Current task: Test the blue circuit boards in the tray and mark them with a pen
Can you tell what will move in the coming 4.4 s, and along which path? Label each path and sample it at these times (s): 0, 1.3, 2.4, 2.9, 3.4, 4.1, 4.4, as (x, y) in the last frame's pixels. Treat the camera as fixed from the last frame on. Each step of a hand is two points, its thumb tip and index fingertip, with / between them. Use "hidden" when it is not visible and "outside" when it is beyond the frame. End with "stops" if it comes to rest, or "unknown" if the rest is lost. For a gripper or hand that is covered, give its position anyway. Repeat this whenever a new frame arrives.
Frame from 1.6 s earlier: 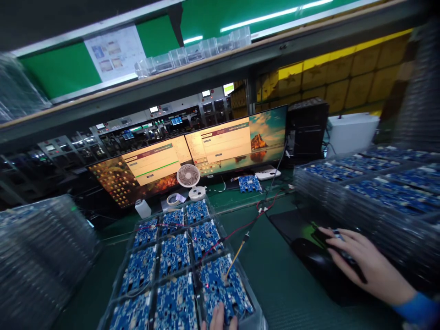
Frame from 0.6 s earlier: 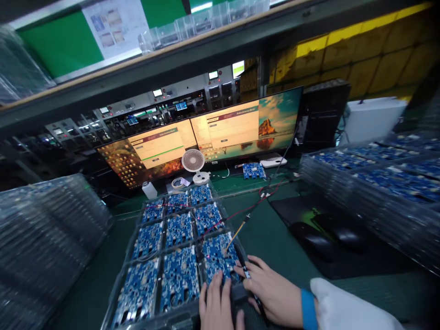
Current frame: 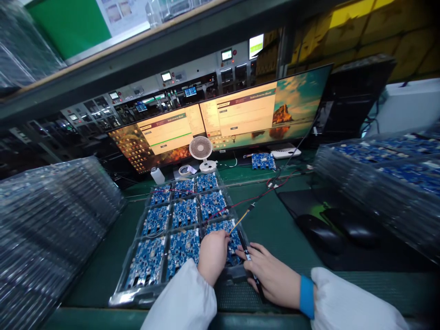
black marker pen: (250, 262) (250, 261) (313, 223) (312, 223) (296, 237) (247, 254) (247, 255)
left hand: (226, 237)/(229, 239) (224, 247)/(223, 228) (223, 247)/(225, 230) (223, 247)/(225, 232) (223, 247)/(225, 232) (221, 244)/(224, 230) (209, 224)/(215, 222)
right hand: (255, 278)/(243, 272) (255, 279)/(244, 273) (308, 232)/(299, 225) (308, 232)/(298, 225) (289, 244)/(281, 243) (255, 279)/(244, 272) (255, 281)/(242, 272)

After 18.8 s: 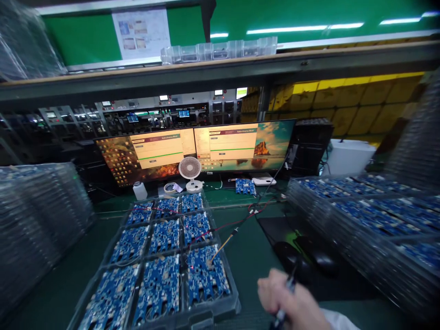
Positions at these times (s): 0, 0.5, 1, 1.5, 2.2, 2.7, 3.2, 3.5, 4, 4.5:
black marker pen: (287, 291) (250, 261) (231, 259) (228, 260) (229, 261) (241, 260) (237, 282) (250, 271) (257, 256) (255, 256)
test cable with yellow end: (222, 247) (222, 247) (222, 247) (222, 247) (222, 247) (222, 247) (222, 247) (223, 246) (226, 244) (212, 234)
right hand: (281, 270)/(286, 300) (239, 258)/(241, 260) (220, 256)/(223, 261) (218, 258)/(221, 263) (218, 259)/(222, 265) (233, 256)/(238, 261) (226, 289)/(230, 290) (245, 267)/(248, 274) (255, 251)/(255, 256) (253, 251)/(253, 256)

